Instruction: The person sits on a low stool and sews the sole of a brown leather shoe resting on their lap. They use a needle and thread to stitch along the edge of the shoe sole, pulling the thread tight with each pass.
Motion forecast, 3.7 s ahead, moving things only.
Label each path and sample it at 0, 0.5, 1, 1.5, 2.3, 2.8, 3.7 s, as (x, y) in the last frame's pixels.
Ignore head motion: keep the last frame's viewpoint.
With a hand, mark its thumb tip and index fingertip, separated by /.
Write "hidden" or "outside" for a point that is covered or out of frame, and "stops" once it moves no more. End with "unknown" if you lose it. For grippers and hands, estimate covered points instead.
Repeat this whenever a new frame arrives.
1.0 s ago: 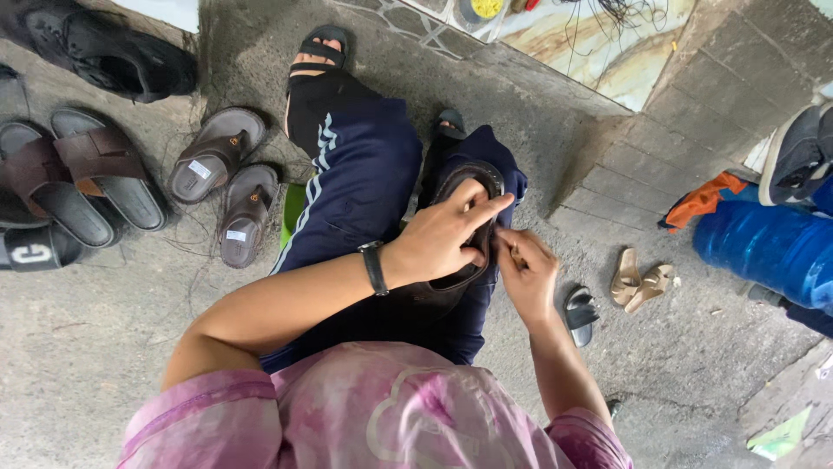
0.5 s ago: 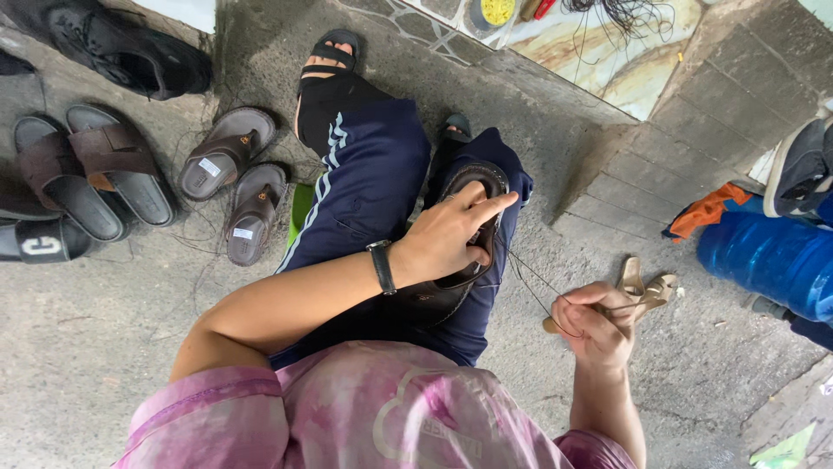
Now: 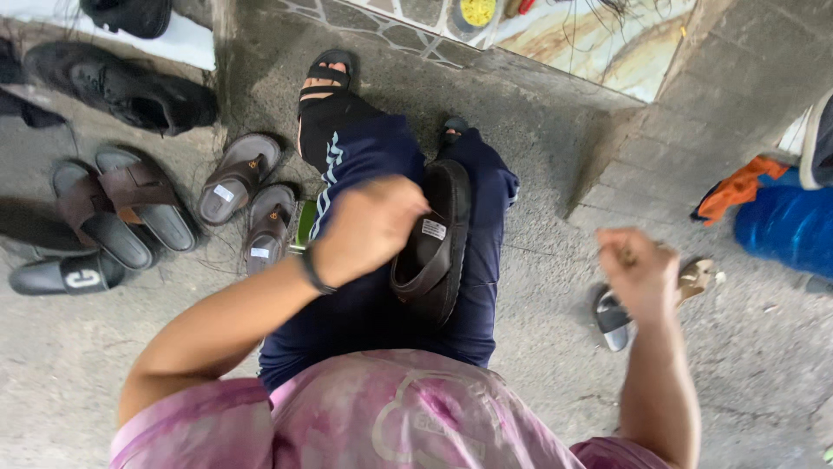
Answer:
wooden-handled stitching awl: (627, 255) (506, 251) (491, 219) (476, 215) hidden hidden (458, 215)
dark sewing thread: (479, 244) (433, 209) (379, 167) (377, 193) (420, 204) (450, 212) (374, 194)
left hand: (414, 197)/(409, 200) (418, 211)/(422, 178) (420, 107)/(424, 129) (215, 133)/(203, 119) (449, 239)/(454, 196) (452, 242)/(451, 195) (438, 237)/(435, 213)
right hand: (605, 246)/(603, 242) (480, 259)/(484, 216) (478, 197)/(460, 183) (499, 221)/(474, 209) (502, 220)/(472, 209) (482, 221)/(464, 209) (477, 225)/(463, 211)

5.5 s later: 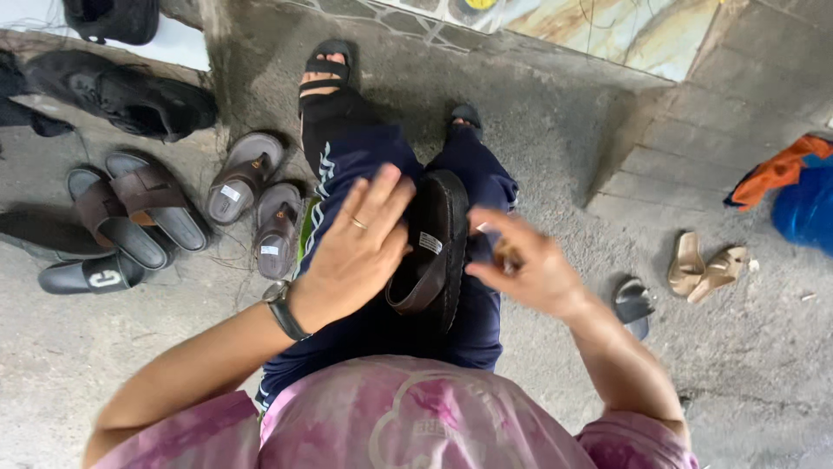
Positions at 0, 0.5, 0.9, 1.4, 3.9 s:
wooden-handled stitching awl: (505, 257) (478, 234) (497, 231) (459, 233) hidden
left hand: (400, 238)/(396, 214) (385, 125)/(398, 148) (275, 163)/(288, 173) (435, 245)/(440, 212) (189, 167)/(177, 167)
right hand: (480, 258)/(483, 214) (469, 211)/(446, 199) (487, 251)/(477, 239) (494, 239)/(464, 227) (492, 326)/(493, 294)

